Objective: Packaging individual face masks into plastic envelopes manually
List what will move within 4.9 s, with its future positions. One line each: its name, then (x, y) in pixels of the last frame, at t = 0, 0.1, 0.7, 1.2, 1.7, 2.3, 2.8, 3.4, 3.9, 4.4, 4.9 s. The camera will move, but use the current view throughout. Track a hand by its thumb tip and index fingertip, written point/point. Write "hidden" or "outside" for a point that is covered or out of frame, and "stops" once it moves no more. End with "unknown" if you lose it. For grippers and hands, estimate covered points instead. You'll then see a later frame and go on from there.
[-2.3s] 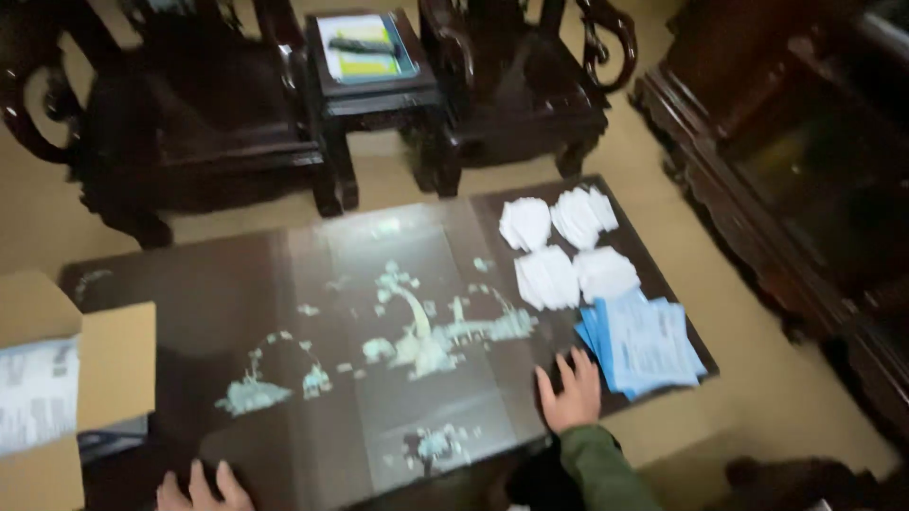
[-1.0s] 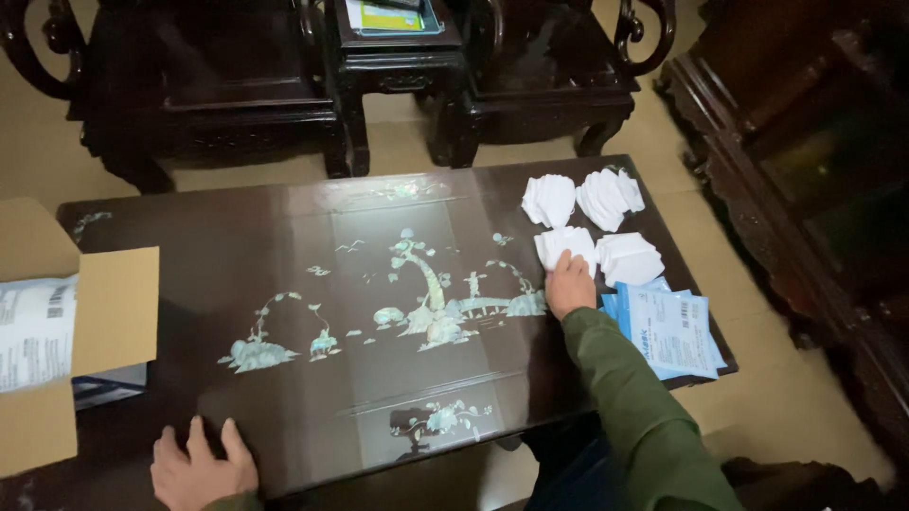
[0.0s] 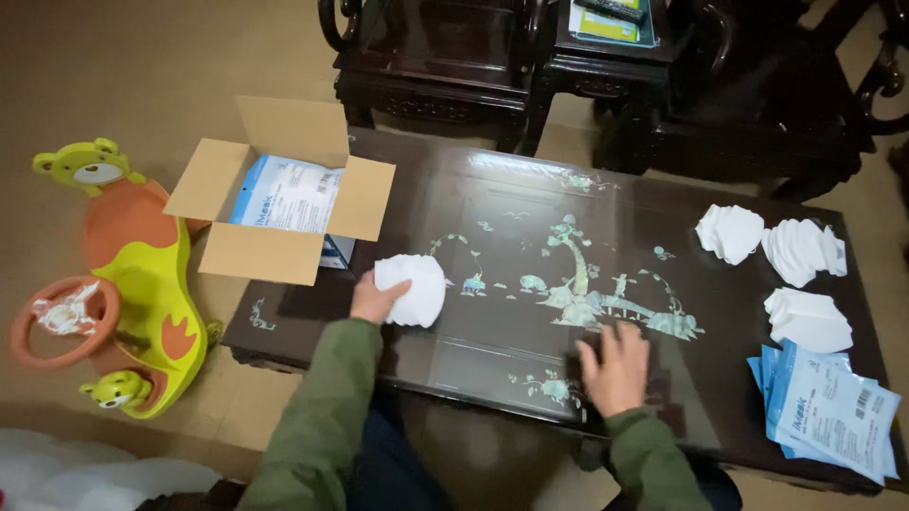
stack of white face masks: (412, 290) (405, 287) (390, 284) stops
white face mask: hidden hidden hidden hidden (407, 270) (530, 340) (537, 354) (546, 348) (524, 335) (500, 329) (500, 336)
left hand: (409, 285)/(384, 274) (402, 282)/(378, 269) (438, 304)/(412, 281) (417, 306)/(414, 287) (415, 292)/(414, 278) (536, 357)/(519, 344) (533, 342)/(528, 326) (539, 350)/(539, 339) (521, 330)/(518, 326) (499, 323)/(494, 319) (496, 329)/(488, 322)
right hand: (582, 345)/(604, 330) (594, 355)/(620, 335) (595, 351)/(622, 336) (597, 353)/(623, 337) (594, 351)/(622, 335) (552, 349)/(552, 340) (554, 349)/(568, 351) (554, 356)/(555, 341) (560, 345)/(567, 340) (756, 402)/(781, 417) (831, 409)/(836, 410)

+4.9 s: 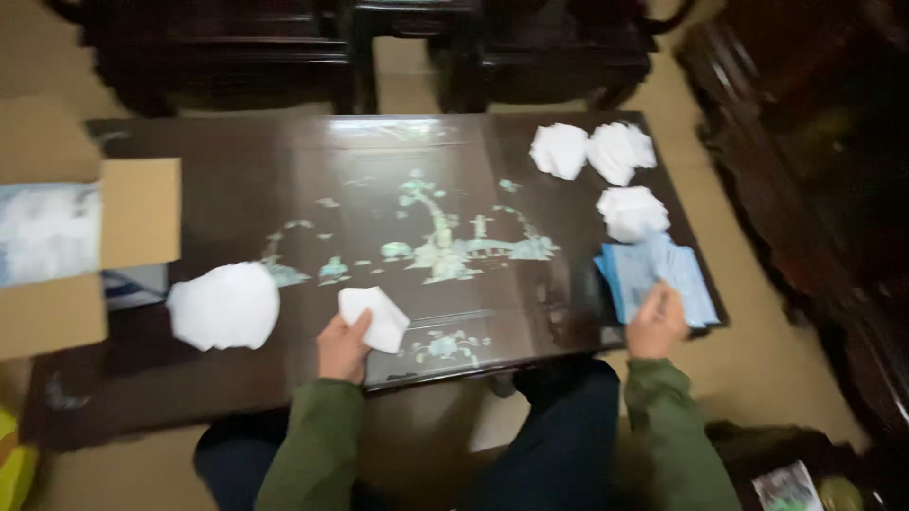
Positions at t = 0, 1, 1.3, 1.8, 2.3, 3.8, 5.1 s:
blue and white plastic envelope: (659, 277) (470, 269) (472, 272) (445, 286) (443, 308) (548, 285) (548, 285)
white face mask: (375, 318) (421, 300) (424, 302) hidden hidden hidden hidden
left hand: (369, 313)/(360, 308) (417, 287)/(413, 286) (416, 291)/(412, 292) (436, 281)/(441, 290) (431, 310)/(423, 313) (324, 298)/(296, 283) (408, 328)/(372, 305)
right hand: (657, 287)/(661, 286) (448, 302)/(453, 297) (453, 299)/(458, 303) (424, 328)/(429, 332) (472, 312)/(475, 304) (486, 304)/(480, 288) (419, 310)/(425, 299)

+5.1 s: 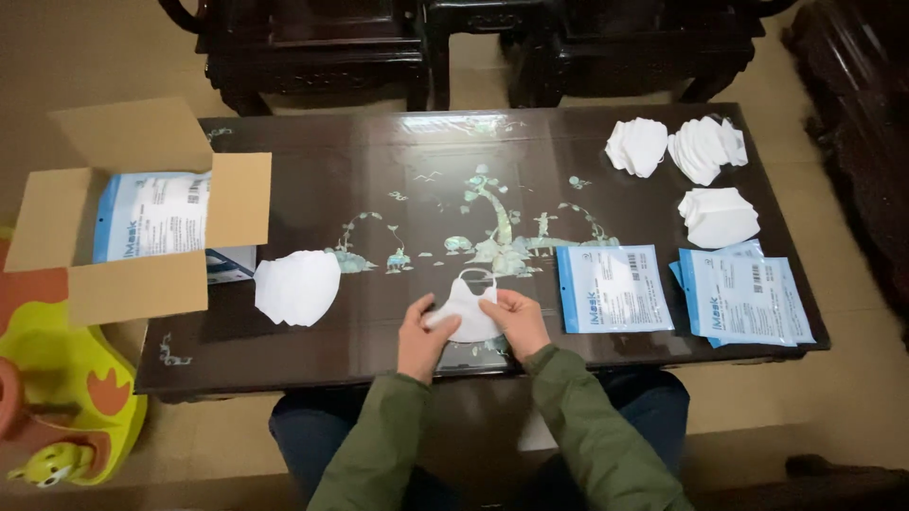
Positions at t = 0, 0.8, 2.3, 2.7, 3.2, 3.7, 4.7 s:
blue and white plastic envelope: (614, 288) (614, 288) (548, 281) (542, 285) (520, 297) (514, 312) (508, 303)
white face mask: (464, 312) (473, 318) (497, 314) (508, 311) hidden hidden hidden
left hand: (464, 321)/(431, 296) (473, 317)/(469, 312) (495, 305)/(497, 309) (506, 306)/(503, 315) (505, 301)/(507, 299) (493, 310)/(480, 305) (487, 311)/(478, 324)
right hand: (476, 304)/(482, 294) (481, 320)/(480, 315) (531, 302)/(538, 302) (519, 309)/(527, 305) (493, 336)/(496, 329) (527, 307)/(536, 301) (494, 314)/(496, 290)

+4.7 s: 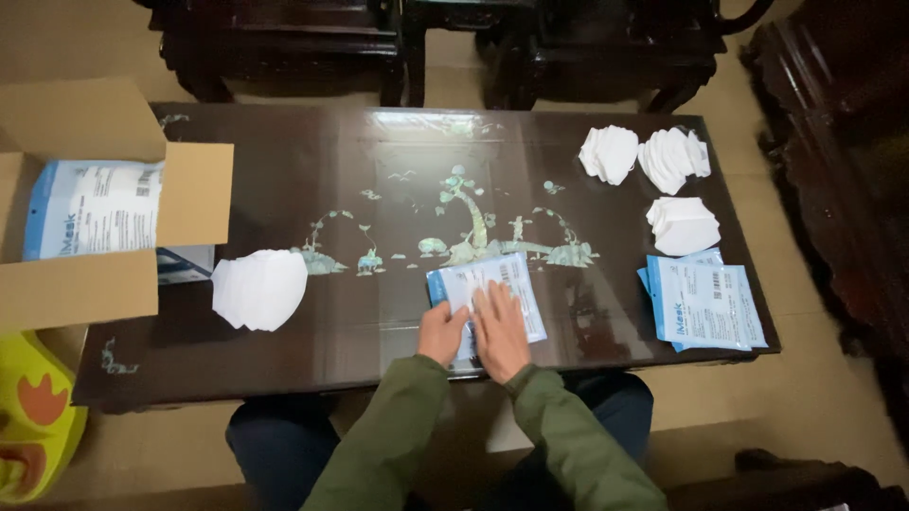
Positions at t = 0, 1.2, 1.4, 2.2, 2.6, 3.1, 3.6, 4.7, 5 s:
blue and white plastic envelope: (487, 305) (582, 300) (582, 300) (582, 300) (582, 300) (582, 300) (582, 300) (528, 296) (519, 299)
white face mask: hidden (269, 273) (264, 272) (445, 326) (443, 330) (450, 318) (443, 319) (489, 321) (485, 316)
left hand: (465, 313)/(456, 326) (289, 288)/(279, 277) (271, 291)/(270, 278) (432, 311)/(420, 299) (440, 324)/(433, 302) (446, 325)/(439, 318) (443, 308)/(443, 316) (493, 322)/(489, 325) (491, 303)/(499, 309)
right hand: (474, 317)/(477, 292) (474, 329)/(477, 305) (471, 328)/(474, 305) (459, 318)/(479, 315) (454, 327)/(456, 306) (467, 325)/(464, 315) (513, 304)/(515, 299) (507, 322)/(514, 317) (496, 329)/(503, 330)

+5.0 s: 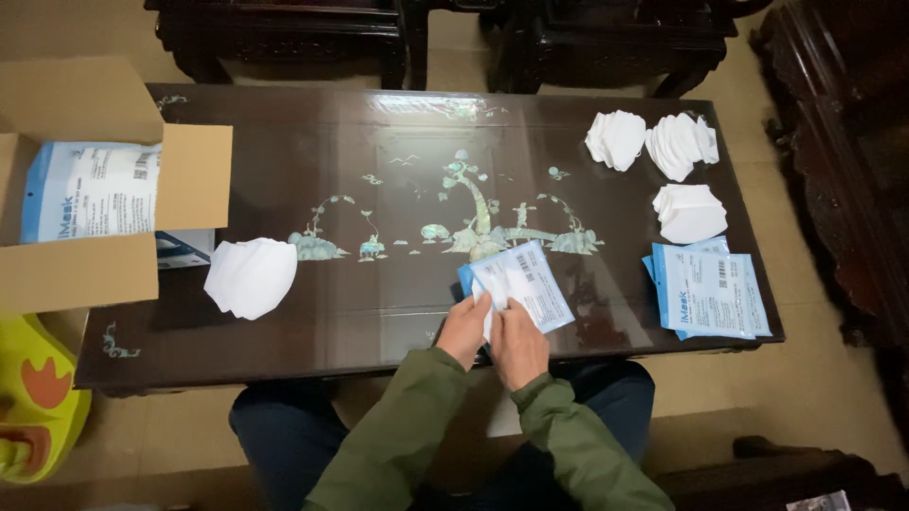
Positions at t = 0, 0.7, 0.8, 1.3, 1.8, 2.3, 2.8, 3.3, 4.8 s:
blue and white plastic envelope: (518, 288) (472, 306) (470, 307) (473, 300) (562, 286) (584, 287) stops
white face mask: hidden hidden hidden hidden hidden hidden (257, 264) (449, 300) (432, 310)
left hand: (491, 292)/(498, 298) (454, 308)/(446, 313) (453, 310)/(447, 315) (454, 309)/(449, 309) (418, 300)/(396, 277) (317, 276)/(278, 256) (268, 280)/(263, 264) (446, 298)/(424, 289) (440, 294)/(433, 303)
right hand: (495, 318)/(502, 319) (492, 311)/(499, 303) (488, 313)/(497, 302) (470, 317)/(473, 293) (589, 291)/(581, 273) (498, 306)/(498, 282) (475, 310)/(479, 286) (476, 285)/(479, 284) (540, 292)/(568, 279)

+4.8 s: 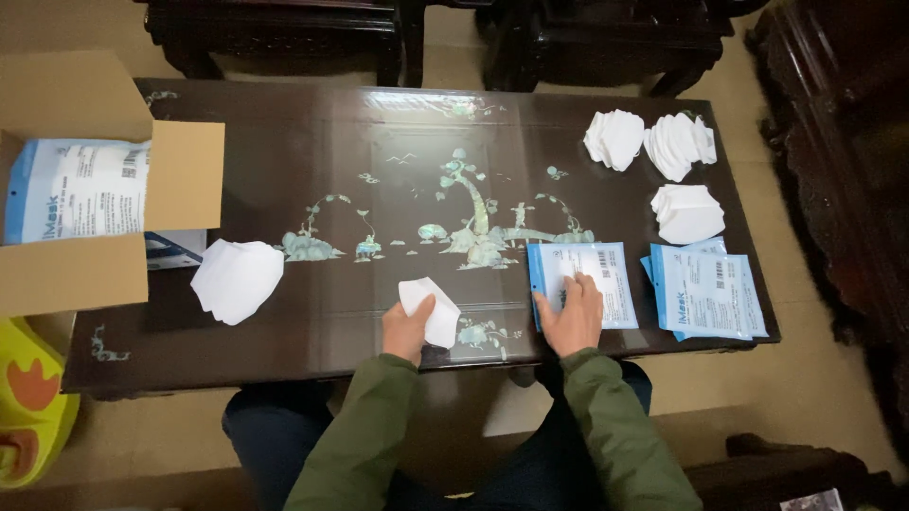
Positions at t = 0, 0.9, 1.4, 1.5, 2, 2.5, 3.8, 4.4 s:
blue and white plastic envelope: (582, 285) (524, 283) (500, 296) (488, 302) (486, 305) (475, 297) (573, 288) (573, 288)
white face mask: (430, 311) (485, 311) hidden hidden hidden hidden hidden hidden
left hand: (438, 295)/(431, 304) (482, 301)/(480, 310) (493, 288)/(493, 292) (482, 295)/(481, 293) (458, 303)/(454, 312) (462, 301)/(445, 296) (366, 284)/(346, 262) (259, 280)/(252, 272)
right hand: (538, 293)/(567, 280) (506, 305)/(511, 305) (478, 328)/(486, 327) (493, 320)/(507, 316) (505, 305)/(509, 297) (483, 303)/(499, 277) (463, 316)/(470, 289) (465, 316)/(471, 290)

